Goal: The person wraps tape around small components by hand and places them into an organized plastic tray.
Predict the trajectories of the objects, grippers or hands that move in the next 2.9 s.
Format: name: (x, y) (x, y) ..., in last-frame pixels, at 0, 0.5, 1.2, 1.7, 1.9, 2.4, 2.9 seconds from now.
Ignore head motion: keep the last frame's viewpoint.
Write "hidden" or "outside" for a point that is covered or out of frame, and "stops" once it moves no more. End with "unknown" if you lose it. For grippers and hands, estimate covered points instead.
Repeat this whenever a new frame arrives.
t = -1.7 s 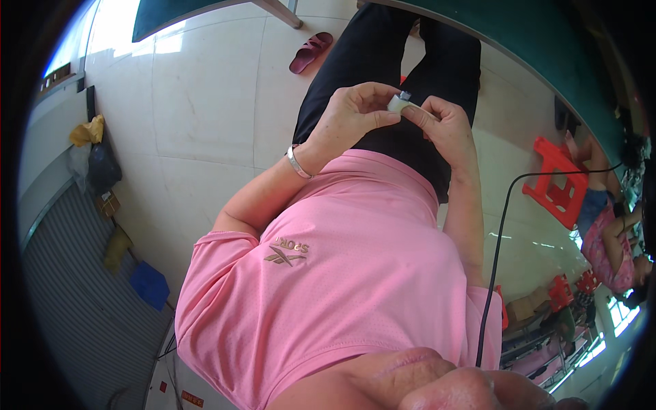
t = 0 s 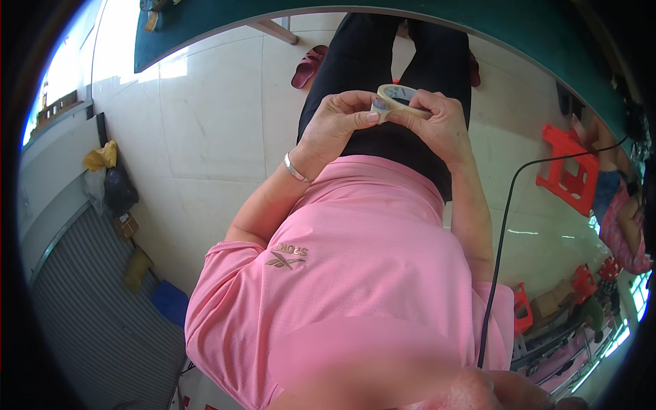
roll of beige masking tape: (403, 101) (406, 105) (405, 110) (405, 102) (405, 103) (413, 106) (418, 98)

